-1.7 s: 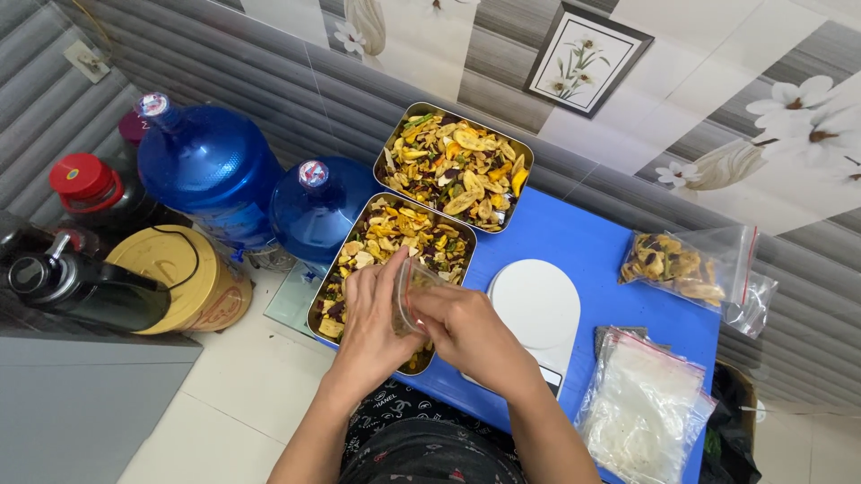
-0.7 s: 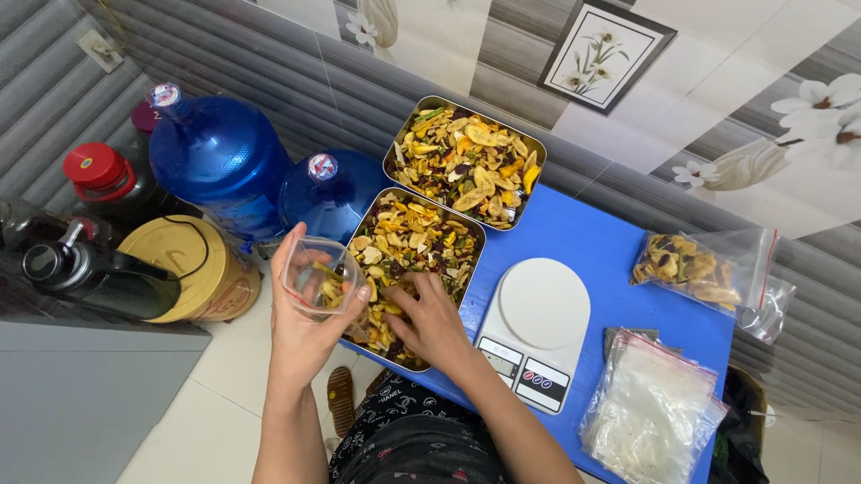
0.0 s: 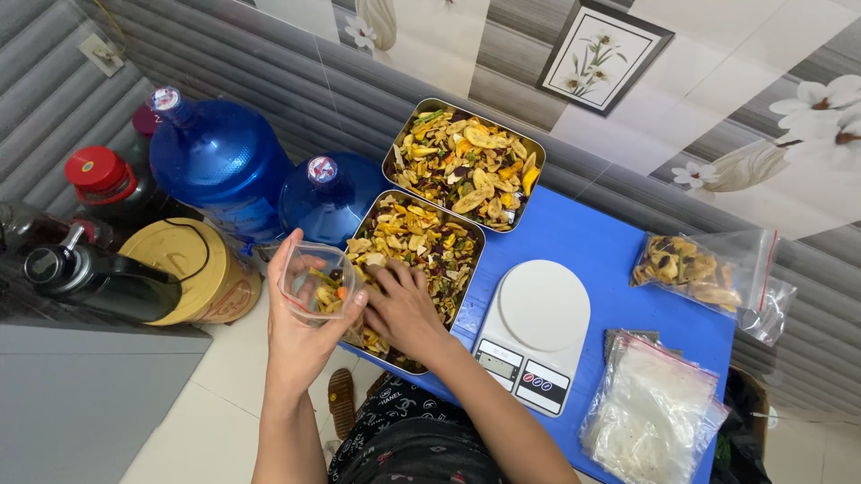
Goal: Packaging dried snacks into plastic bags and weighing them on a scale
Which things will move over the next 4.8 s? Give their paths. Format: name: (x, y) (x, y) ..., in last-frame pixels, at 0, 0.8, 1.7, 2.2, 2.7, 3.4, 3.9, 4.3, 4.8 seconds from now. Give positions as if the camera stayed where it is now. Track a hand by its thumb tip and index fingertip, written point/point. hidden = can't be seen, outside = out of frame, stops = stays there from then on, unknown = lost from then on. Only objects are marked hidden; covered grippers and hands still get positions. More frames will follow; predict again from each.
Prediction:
clear zip bag with snacks: (319, 284) (369, 287) (414, 290) (416, 295) (357, 290) (365, 284) (366, 286) (383, 286) (421, 290)
orange-yellow dried fruit chip: hidden (422, 281) (439, 262) (415, 301) (374, 290) (376, 289) (376, 289) (388, 291) hidden
pale dried banana slice: hidden hidden hidden hidden hidden hidden hidden (441, 248) (424, 283)
left hand: (363, 293)/(297, 232) (406, 306)/(354, 237) (424, 320)/(394, 238) (430, 326)/(404, 239) (404, 315)/(341, 233) (403, 298)/(345, 233) (403, 299)/(348, 235) (415, 304)/(365, 234) (440, 318)/(412, 239)
right hand: (366, 307)/(363, 291) (433, 291)/(427, 274) (440, 276)/(454, 252) (425, 301)/(417, 286) (434, 325)/(434, 280) (409, 306)/(419, 267) (420, 288)/(421, 275) (441, 267)/(447, 249) (433, 307)/(430, 284)

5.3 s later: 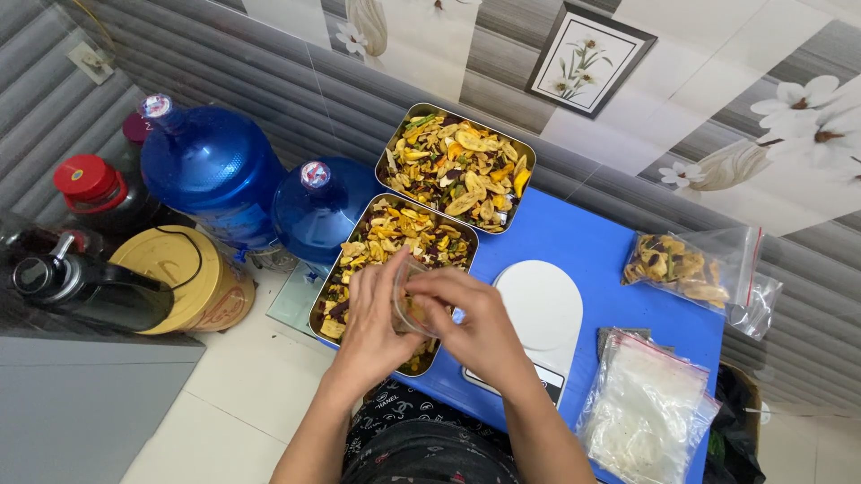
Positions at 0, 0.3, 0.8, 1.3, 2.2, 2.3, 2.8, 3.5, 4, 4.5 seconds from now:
clear zip bag with snacks: (413, 298) (359, 291) (343, 287) (366, 287) (412, 296) (415, 297) (422, 271) (416, 287) (427, 282) (447, 290)
pale dried banana slice: (379, 285) (357, 286) (344, 283) (359, 283) hidden hidden hidden hidden hidden hidden
long yellow dried fruit chip: hidden (412, 322) (417, 314) (420, 308) (408, 305) (408, 302) hidden hidden hidden hidden
left hand: (424, 327)/(405, 246) (404, 317)/(350, 233) (387, 308)/(324, 235) (408, 305)/(348, 235) (431, 318)/(402, 243) (424, 314)/(396, 241) (385, 283)/(361, 242) (387, 267)/(421, 260) (401, 256)/(445, 254) (424, 268)/(456, 268)
right hand: (420, 303)/(406, 292) (438, 290)/(428, 277) (410, 327)/(408, 314) (427, 307)/(418, 291) (420, 309)/(412, 294) (407, 339)/(412, 303) (446, 274)/(438, 274) (439, 336)/(429, 317) (449, 322)/(444, 305) (472, 327)/(463, 313)

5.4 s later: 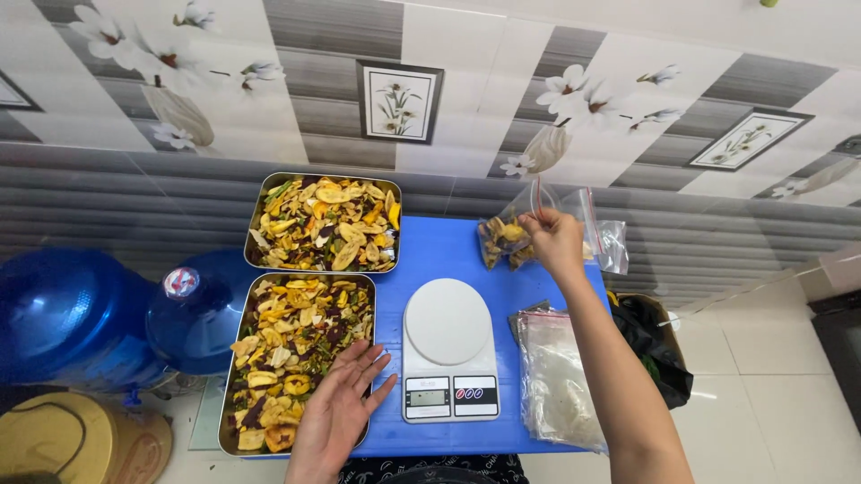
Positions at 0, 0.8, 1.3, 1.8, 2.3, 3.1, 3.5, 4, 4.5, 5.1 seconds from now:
clear zip bag with red seal: (554, 374) (554, 374) (561, 373) (576, 376) (654, 359) (402, 313) (402, 307) (397, 317) (358, 362) (251, 392)
left hand: (350, 367)/(367, 342) (345, 367)/(360, 347) (350, 371)/(365, 352) (368, 376)/(381, 357) (392, 378)/(404, 364) (424, 375)/(418, 336) (423, 388)/(424, 351) (423, 399)/(429, 368) (398, 407)/(386, 345) (294, 411)/(193, 362)
right hand: (525, 221)/(524, 221) (565, 327)/(560, 307) (563, 336)/(559, 329) (609, 356)/(604, 343) (693, 377)/(702, 376) (443, 368)/(425, 345) (443, 348)/(421, 306) (443, 338)/(430, 300) (414, 374)/(381, 361) (349, 324)/(337, 313)

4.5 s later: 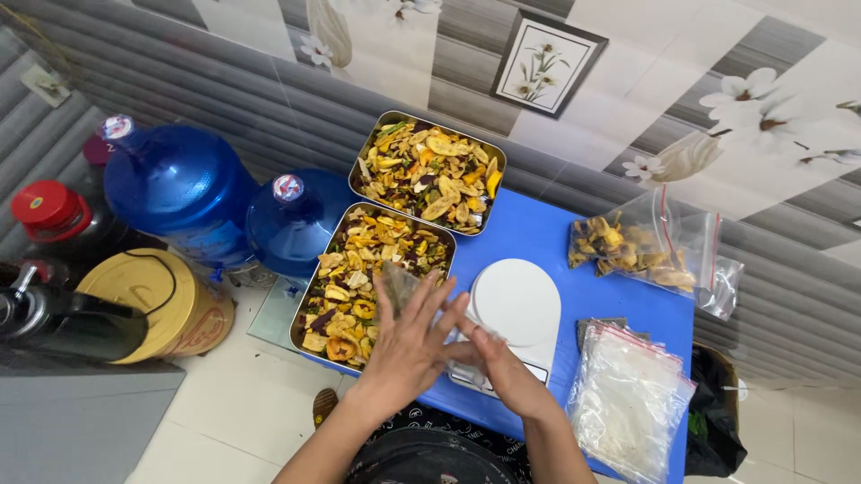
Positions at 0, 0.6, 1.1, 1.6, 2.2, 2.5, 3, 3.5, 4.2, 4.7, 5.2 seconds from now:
clear zip bag with red seal: (424, 302) (327, 294) (320, 293) (351, 280) (367, 295) (354, 289) (304, 300) (315, 298) (329, 296) (345, 290) (366, 291)
broad yellow dried fruit chip: hidden hidden (395, 240) (396, 241) (373, 310) hidden hidden hidden hidden hidden hidden
left hand: (448, 356)/(465, 293) (365, 322)/(293, 248) (359, 321)/(287, 250) (376, 304)/(318, 243) (393, 323)/(350, 250) (381, 315)/(331, 254) (341, 308)/(275, 250) (351, 315)/(286, 253) (361, 317)/(307, 255) (371, 313)/(318, 251) (387, 314)/(338, 253)
right hand: (483, 329)/(448, 308) (427, 264)/(420, 251) (385, 246)/(382, 234) (405, 248)/(404, 238) (391, 306)/(380, 308) (407, 280)/(398, 270) (412, 333)/(413, 312) (392, 319)/(396, 291) (393, 321)/(387, 297) (397, 306)/(394, 283) (399, 292)/(401, 260)

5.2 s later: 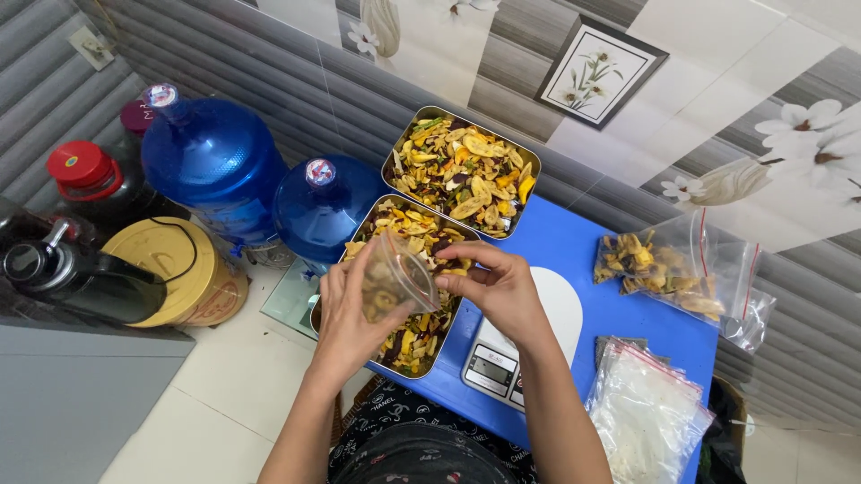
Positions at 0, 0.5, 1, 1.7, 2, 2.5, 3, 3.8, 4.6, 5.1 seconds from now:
clear zip bag with red seal: (397, 281) (408, 287) (409, 288) (352, 288) (358, 286) (364, 285) (370, 284) (409, 284) (406, 287) (354, 284)
left hand: (416, 306)/(373, 241) (428, 319)/(400, 250) (430, 318)/(402, 250) (384, 309)/(334, 234) (385, 311)/(338, 239) (397, 304)/(341, 234) (399, 307)/(349, 239) (424, 309)/(386, 245) (421, 315)/(386, 248) (392, 308)/(331, 238)
right hand: (432, 285)/(438, 254) (432, 296)/(422, 273) (433, 298)/(415, 275) (447, 266)/(437, 253) (410, 274)/(419, 236) (418, 290)/(416, 255) (438, 271)/(430, 258) (436, 276)/(433, 258) (437, 270)/(425, 255) (425, 305)/(429, 265)

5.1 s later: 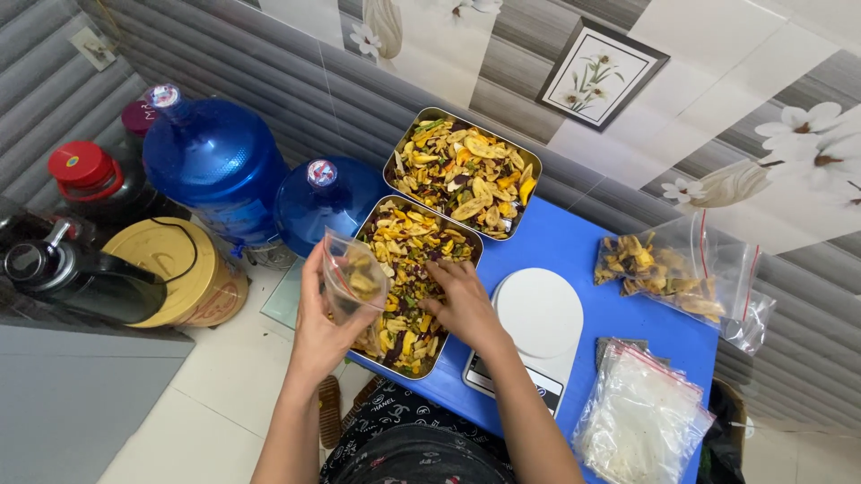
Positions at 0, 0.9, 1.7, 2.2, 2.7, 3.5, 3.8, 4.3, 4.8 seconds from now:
clear zip bag with red seal: (354, 284) (377, 279) (415, 283) (409, 290) (345, 286) (346, 281) (332, 282) (318, 281) (321, 282)
left hand: (392, 308)/(331, 237) (407, 303)/(353, 235) (432, 311)/(396, 244) (429, 319)/(402, 249) (382, 303)/(322, 231) (376, 305)/(318, 240) (360, 299)/(301, 235) (342, 309)/(294, 241) (347, 305)/(295, 240)
right hand: (425, 305)/(429, 265) (436, 283)/(434, 268) (428, 284)/(433, 258) (422, 301)/(414, 285) (438, 287)/(429, 267) (370, 272)/(375, 239) (398, 266)/(407, 251) (346, 258)/(357, 241) (393, 262)/(392, 257)

